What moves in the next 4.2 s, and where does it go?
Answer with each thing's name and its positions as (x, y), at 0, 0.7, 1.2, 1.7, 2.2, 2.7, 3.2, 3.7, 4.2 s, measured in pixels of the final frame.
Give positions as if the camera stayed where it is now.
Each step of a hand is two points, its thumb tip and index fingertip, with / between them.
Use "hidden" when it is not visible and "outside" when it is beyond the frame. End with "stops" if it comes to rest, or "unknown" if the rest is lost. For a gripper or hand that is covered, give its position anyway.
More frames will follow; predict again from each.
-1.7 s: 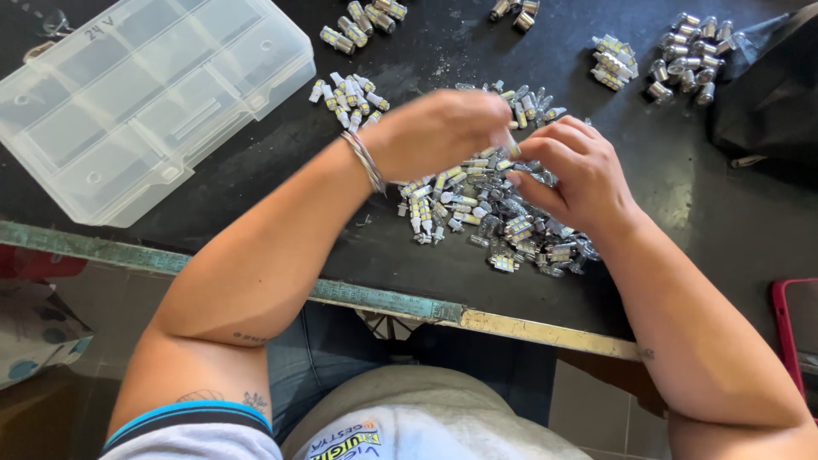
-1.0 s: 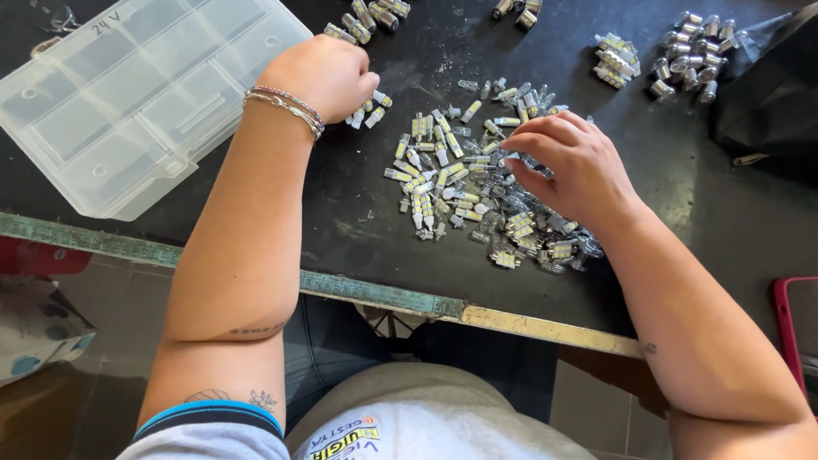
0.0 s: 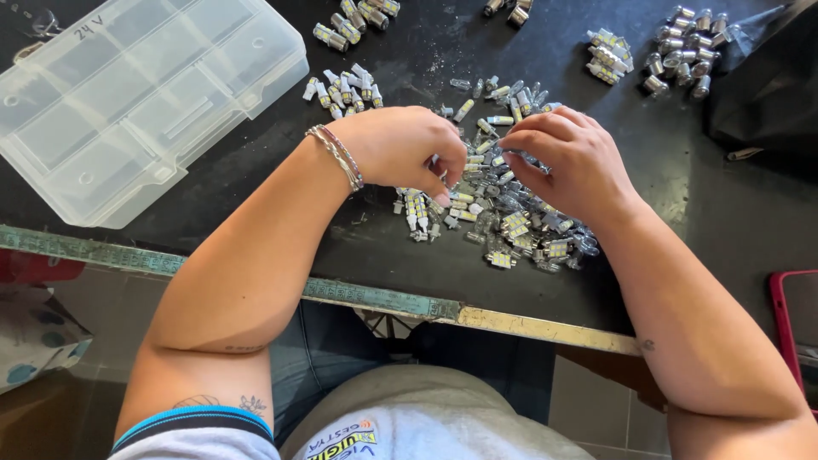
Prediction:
white wedge LED bulb: hidden hidden (503, 159) (454, 129) hidden hidden hidden hidden hidden
white wedge LED bulb: hidden hidden hidden hidden (476, 204) (510, 156) (512, 148) (518, 154) (504, 138)
left hand: (444, 199)/(446, 183) (473, 175)/(449, 176) (500, 143)/(487, 159) (458, 123)/(423, 128) (342, 103)/(331, 109) (498, 205)/(486, 155) (504, 154)/(487, 139) (518, 163)/(496, 148) (495, 149)/(470, 132)
right hand: (505, 151)/(504, 145) (503, 152)/(502, 146) (505, 164)/(502, 159) (494, 174)/(493, 164) (479, 199)/(483, 193) (520, 138)/(517, 146) (535, 127)/(523, 155) (535, 133)/(525, 167) (536, 135)/(522, 162)

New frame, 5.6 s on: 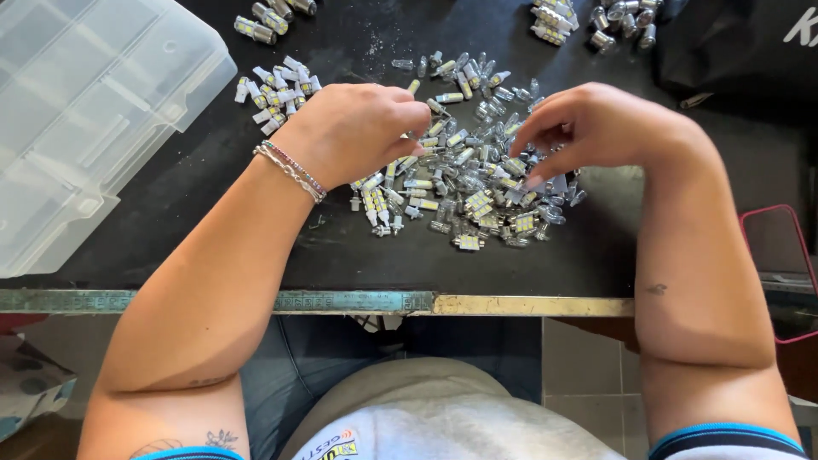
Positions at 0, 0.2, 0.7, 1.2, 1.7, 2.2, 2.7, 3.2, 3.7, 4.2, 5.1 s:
white wedge LED bulb: hidden (496, 171) (487, 128) (477, 140) (481, 148) (317, 67) hidden hidden hidden hidden hidden
left hand: (417, 149)/(401, 135) (414, 150)/(403, 139) (459, 165)/(445, 134) (469, 143)/(453, 138) (479, 148)/(463, 141) (319, 79)/(292, 73) (311, 105)/(275, 102) (392, 98)/(379, 96) (396, 93)/(380, 101) (407, 105)/(392, 105) (470, 121)/(465, 115)
right hand: (533, 187)/(516, 158) (510, 192)/(492, 171) (494, 118)/(488, 116) (480, 152)/(479, 134) (491, 146)/(491, 144) (475, 129)/(470, 104) (496, 90)/(496, 70) (495, 94)/(488, 62) (529, 73)/(517, 54) (508, 92)/(506, 85) (481, 127)/(484, 119)

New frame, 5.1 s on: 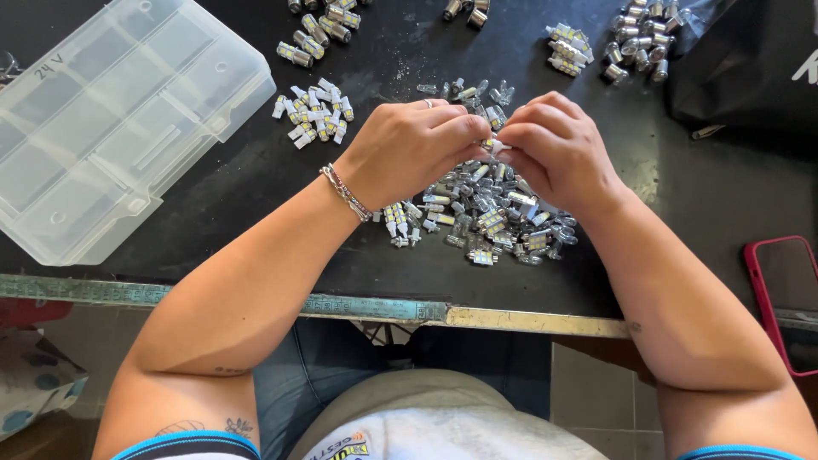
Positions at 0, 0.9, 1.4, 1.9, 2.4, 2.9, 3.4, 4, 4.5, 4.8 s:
white wedge LED bulb: (492, 146) (492, 145) (495, 149) (500, 155) (503, 158) (518, 176) (525, 189) (436, 116) (383, 72) hidden
left hand: (486, 141)/(481, 136) (485, 152)/(489, 133) (486, 140)/(482, 132) (476, 128)/(490, 143) (469, 125)/(488, 149) (494, 154)/(502, 166) (501, 172)/(509, 179) (466, 128)/(496, 152) (379, 83)/(356, 76) (297, 103)/(300, 99)
right hand: (496, 148)/(499, 140) (507, 152)/(492, 163) (488, 154)/(497, 151) (502, 160)/(504, 151) (506, 161)/(497, 148) (522, 180)/(515, 162) (532, 202)/(530, 172) (522, 160)/(507, 159) (480, 147)/(505, 72) (507, 119)/(521, 62)

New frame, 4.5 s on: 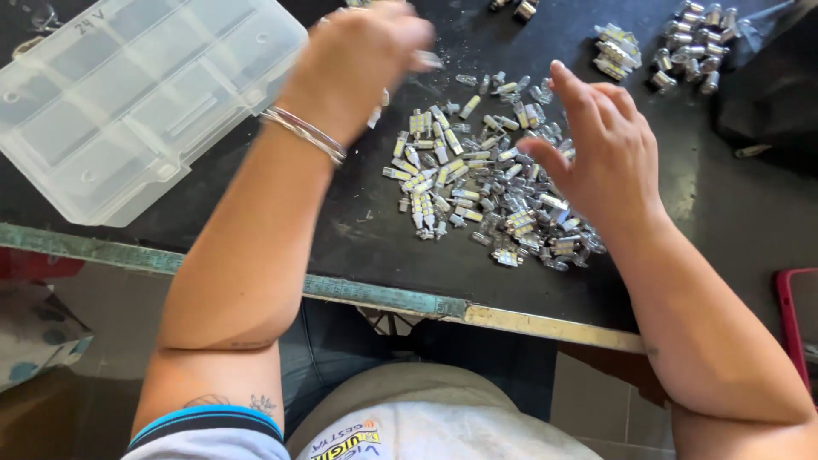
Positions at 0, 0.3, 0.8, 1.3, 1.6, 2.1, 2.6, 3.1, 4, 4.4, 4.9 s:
white wedge LED bulb: hidden hidden hidden hidden hidden hidden (547, 117) (537, 125) (517, 142) (534, 151) (538, 142)
left hand: (422, 70)/(400, 60) (333, 82)/(337, 78) (386, 80)/(375, 70) (454, 106)/(445, 94) (451, 105)/(439, 101) (458, 113)/(450, 110) (470, 113)/(471, 110) (512, 135)/(506, 115) (525, 150)/(512, 130) (537, 154)/(531, 141) (537, 138)/(536, 127)
right hand: (520, 146)/(557, 71) (548, 120)/(571, 63) (542, 124)/(531, 101) (572, 107)/(570, 86) (538, 129)/(529, 109) (524, 137)/(523, 115) (550, 117)/(542, 106) (522, 130)/(527, 107) (529, 144)/(530, 163) (547, 140)/(541, 173) (554, 137)/(530, 165)

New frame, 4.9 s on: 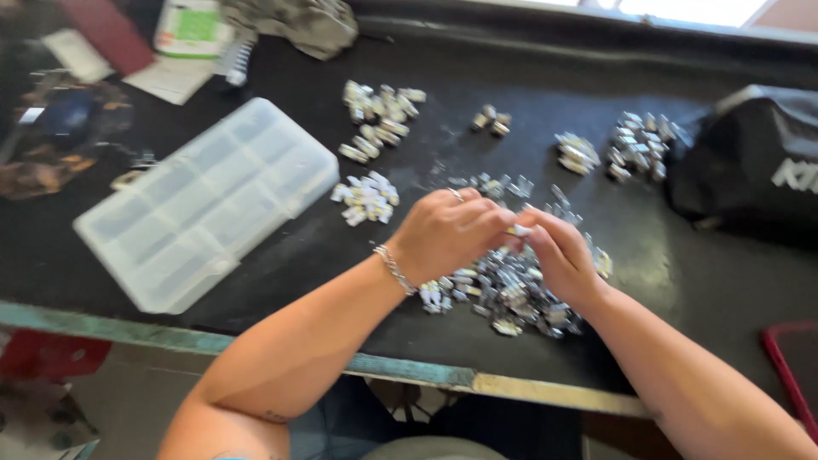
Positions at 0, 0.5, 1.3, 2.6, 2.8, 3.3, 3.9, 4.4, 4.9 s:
white wedge LED bulb: (518, 231) (514, 237) (490, 212) hidden hidden hidden hidden hidden hidden
left hand: (514, 230)/(513, 221) (513, 231)/(511, 226) (482, 198)/(472, 193) (409, 248)/(414, 214) (401, 253)/(415, 221) (397, 263)/(421, 229) (418, 241)/(438, 234) (429, 246)/(437, 246) (428, 248)/(433, 243)
right hand: (531, 226)/(516, 250) (524, 237)/(519, 254) (518, 228)/(502, 224) (577, 199)/(575, 186) (575, 208)/(573, 196) (554, 240)/(558, 231) (548, 243)/(550, 236) (549, 237)/(554, 230) (546, 236)/(548, 233)

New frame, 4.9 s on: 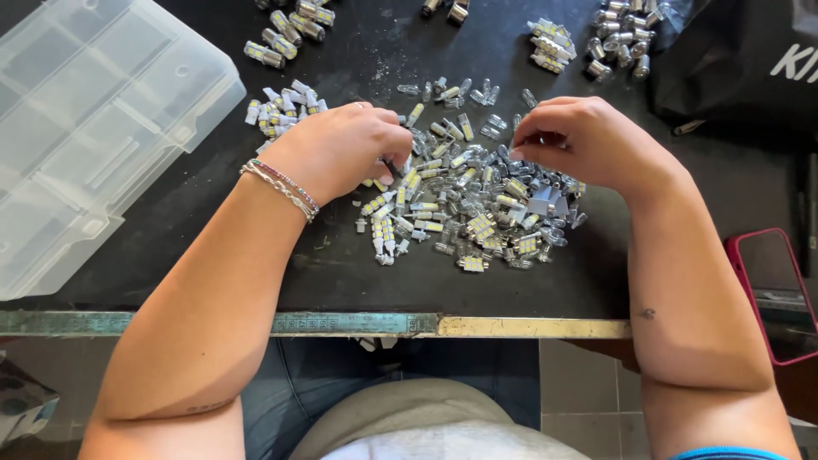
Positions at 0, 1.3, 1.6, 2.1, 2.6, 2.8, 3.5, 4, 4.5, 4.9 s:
left hand: (379, 178)/(385, 172) (463, 180)/(463, 160) (458, 194)/(454, 191) (258, 109)/(286, 115) (395, 157)/(390, 144) (404, 170)/(408, 160) (393, 161)/(404, 171) (398, 155)/(407, 163) (428, 164)/(451, 154) (454, 160)/(491, 151)
right hand: (516, 155)/(518, 152) (464, 188)/(469, 195) (463, 204)/(468, 203) (464, 177)/(473, 165) (474, 150)/(478, 149) (482, 146)/(483, 138) (521, 139)/(532, 125) (516, 149)/(513, 142) (514, 127)/(519, 122) (470, 178)/(467, 160)

